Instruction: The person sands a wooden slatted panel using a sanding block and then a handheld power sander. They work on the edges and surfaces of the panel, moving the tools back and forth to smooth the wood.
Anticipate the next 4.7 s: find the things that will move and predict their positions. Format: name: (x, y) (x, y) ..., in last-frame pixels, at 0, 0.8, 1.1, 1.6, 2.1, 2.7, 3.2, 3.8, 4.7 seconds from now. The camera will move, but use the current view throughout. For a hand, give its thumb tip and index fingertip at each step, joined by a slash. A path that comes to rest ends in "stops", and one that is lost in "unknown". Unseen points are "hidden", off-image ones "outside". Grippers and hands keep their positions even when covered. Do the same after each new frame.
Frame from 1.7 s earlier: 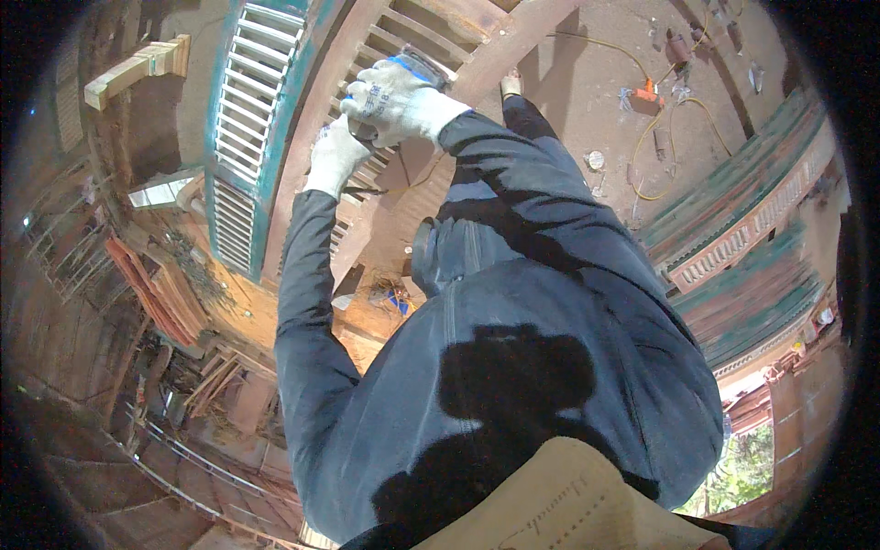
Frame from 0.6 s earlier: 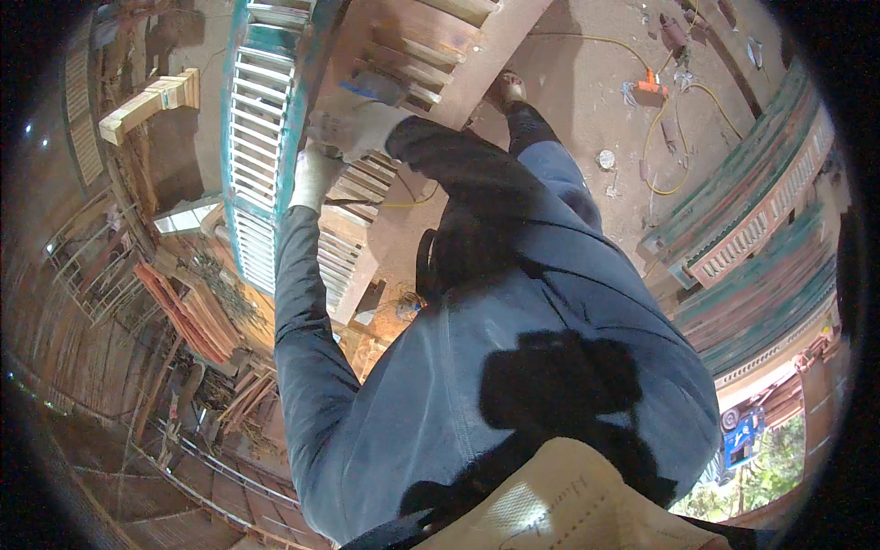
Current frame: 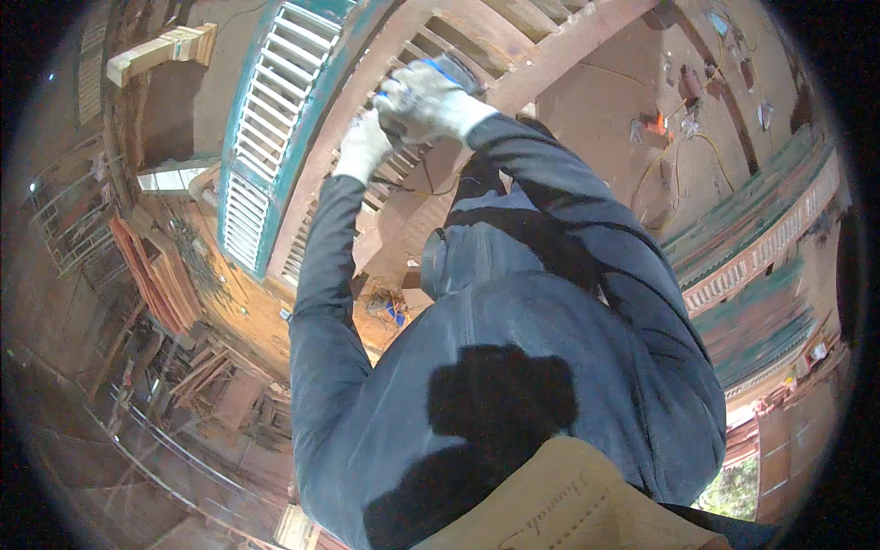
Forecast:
blue and grey handheld power sander: (419, 104) (427, 102) (366, 58) (543, 103) outside (539, 79) outside (499, 46) (495, 48)
left hand: (403, 132)/(389, 116) (410, 131)/(395, 112) (366, 89)/(352, 76) (564, 131)/(538, 110) (452, 1)/(423, 13) (567, 108)/(539, 108) (424, 28)/(420, 24) (532, 72)/(497, 68) (524, 68)/(500, 67)
right hand: (404, 123)/(391, 104) (416, 127)/(388, 101) (363, 82)/(338, 61) (554, 118)/(531, 106) (411, 6)/(394, 4) (547, 110)/(530, 97) (381, 13)/outside (494, 62)/(479, 53) (483, 59)/(473, 50)

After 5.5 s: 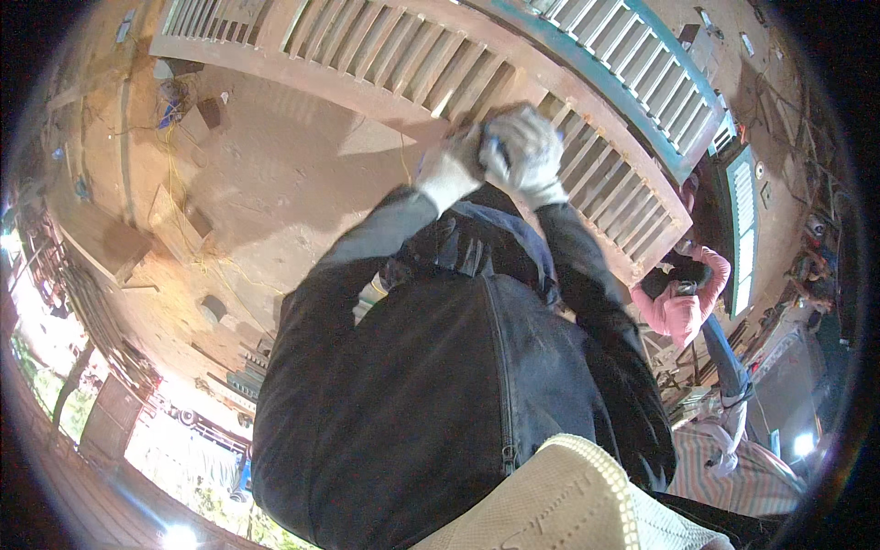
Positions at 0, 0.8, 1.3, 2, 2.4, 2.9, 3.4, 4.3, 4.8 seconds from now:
blue and grey handheld power sander: (500, 140) (471, 155) (523, 66) (493, 100) (524, 91) (495, 150) (483, 156) (509, 187) (565, 220)
left hand: (488, 158)/(480, 126) (460, 184)/(450, 145) (506, 92)/(500, 64) (471, 124)/(472, 95) (509, 113)/(503, 86) (487, 177)/(472, 142) (488, 192)/(463, 152) (485, 189)/(486, 178) (566, 221)/(568, 214)
right hand: (488, 143)/(493, 127) (462, 162)/(466, 147) (502, 56)/(507, 49) (483, 83)/(492, 78) (513, 81)/(519, 72) (478, 152)/(483, 138) (481, 161)/(479, 149) (499, 213)/(524, 171) (563, 250)/(577, 219)

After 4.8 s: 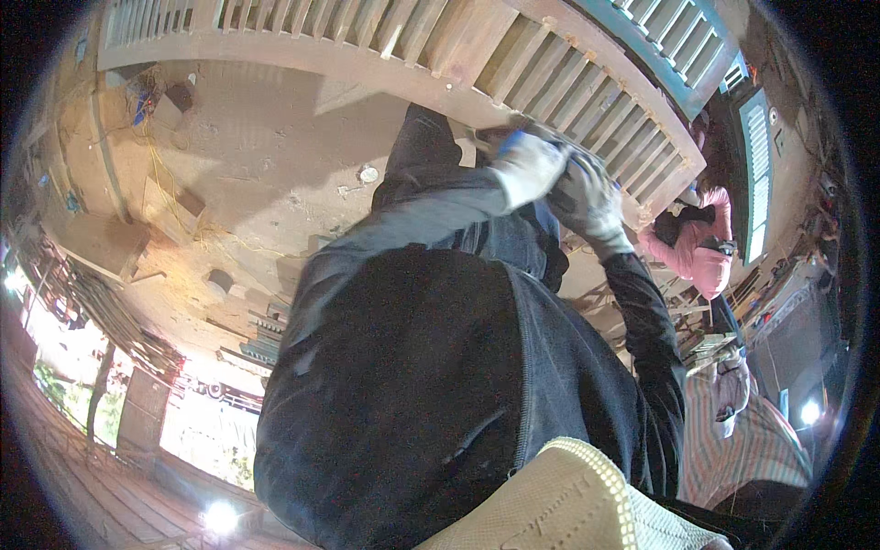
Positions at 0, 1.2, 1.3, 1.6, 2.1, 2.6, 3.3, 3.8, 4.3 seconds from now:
blue and grey handheld power sander: (553, 159) (468, 63) (481, 51) (519, 110) (508, 136) (453, 98) (499, 155) (570, 59) (475, 27)
left hand: (554, 160)/(558, 151) (459, 54)/(468, 42) (468, 40)/(474, 29) (508, 86)/(512, 76) (492, 125)/(505, 109) (408, 96)/(421, 73) (464, 147)/(487, 128) (544, 29)/(544, 22) (438, 12)/outside
right hand: (552, 193)/(566, 157) (459, 85)/(482, 52) (468, 71)/(491, 38) (506, 123)/(532, 81) (497, 163)/(519, 119) (439, 122)/(458, 87) (478, 182)/(505, 144) (561, 68)/(583, 37) (457, 41)/(473, 16)

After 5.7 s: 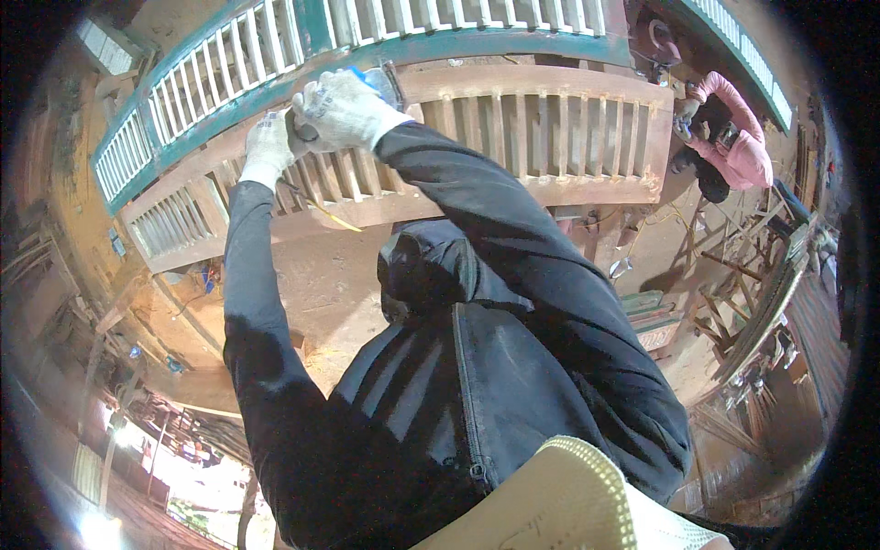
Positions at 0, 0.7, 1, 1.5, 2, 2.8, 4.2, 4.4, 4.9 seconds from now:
blue and grey handheld power sander: (337, 110) (654, 110) (566, 109) (371, 118) (653, 108) (411, 122) (500, 199) (485, 123) (483, 195)
left hand: (313, 142)/(302, 113) (634, 93)/(628, 87) (538, 95)/(541, 85) (336, 153)/(319, 120) (633, 94)/(630, 83) (371, 149)/(362, 108) (473, 200)/(479, 181) (454, 110)/(462, 90) (455, 198)/(464, 176)
right hand: (310, 136)/(316, 109) (646, 118)/(653, 82) (554, 124)/(558, 82) (353, 143)/(355, 127) (647, 114)/(662, 87) (385, 156)/(386, 123) (493, 225)/(501, 188) (471, 142)/(485, 99) (474, 224)/(482, 185)

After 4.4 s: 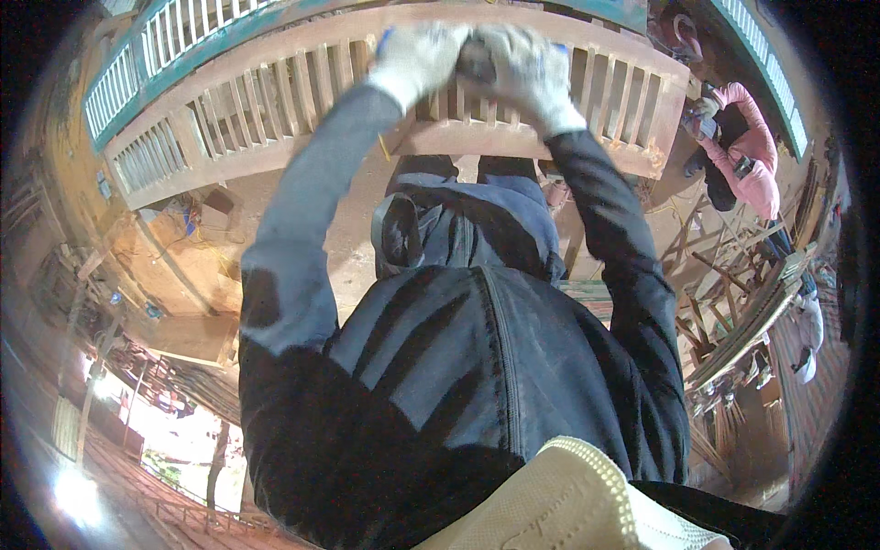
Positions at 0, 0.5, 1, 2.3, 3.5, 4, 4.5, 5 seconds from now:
blue and grey handheld power sander: (481, 60) (470, 136) (521, 62) (605, 169) (625, 165) (455, 147) (580, 158) (607, 166)
left hand: (449, 45)/(461, 27) (440, 138)/(452, 117) (496, 44)/(493, 41) (585, 162)/(595, 143) (609, 161)/(609, 142) (420, 166)/(419, 139) (558, 158)/(568, 137) (594, 157)/(595, 147)
right hand: (463, 76)/(483, 33) (456, 165)/(469, 121) (502, 76)/(521, 35) (602, 198)/(616, 158) (622, 189)/(634, 154) (440, 179)/(430, 143) (573, 190)/(584, 149) (603, 189)/(612, 152)

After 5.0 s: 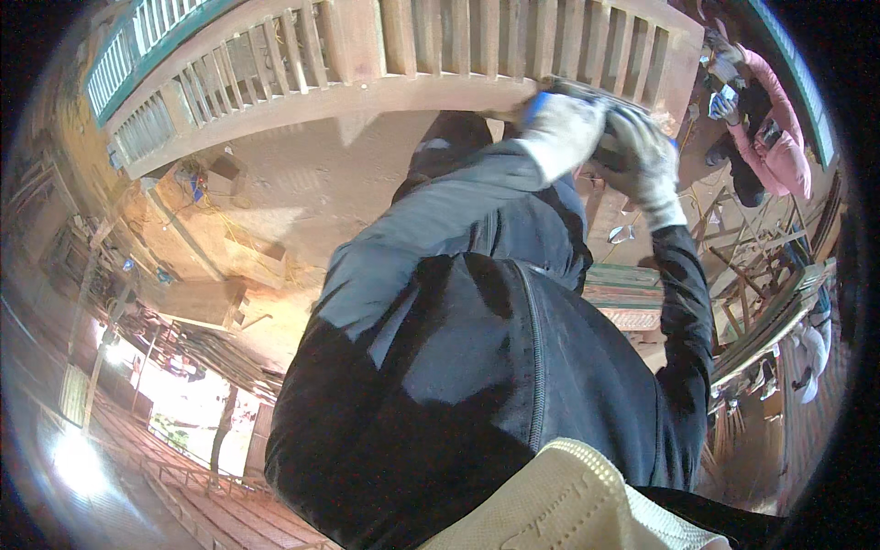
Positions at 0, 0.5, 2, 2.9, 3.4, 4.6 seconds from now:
blue and grey handheld power sander: (605, 129) (355, 92) (674, 126) (655, 163) (673, 151) (481, 99)
left hand: (591, 118)/(593, 109) (324, 120)/(313, 90) (650, 103)/(646, 89) (634, 158)/(636, 139) (650, 138)/(652, 118) (439, 93)/(445, 74)
right hand: (600, 156)/(609, 111) (336, 117)/(330, 99) (667, 141)/(684, 105) (651, 188)/(665, 151) (659, 167)/(677, 131) (454, 123)/(461, 87)

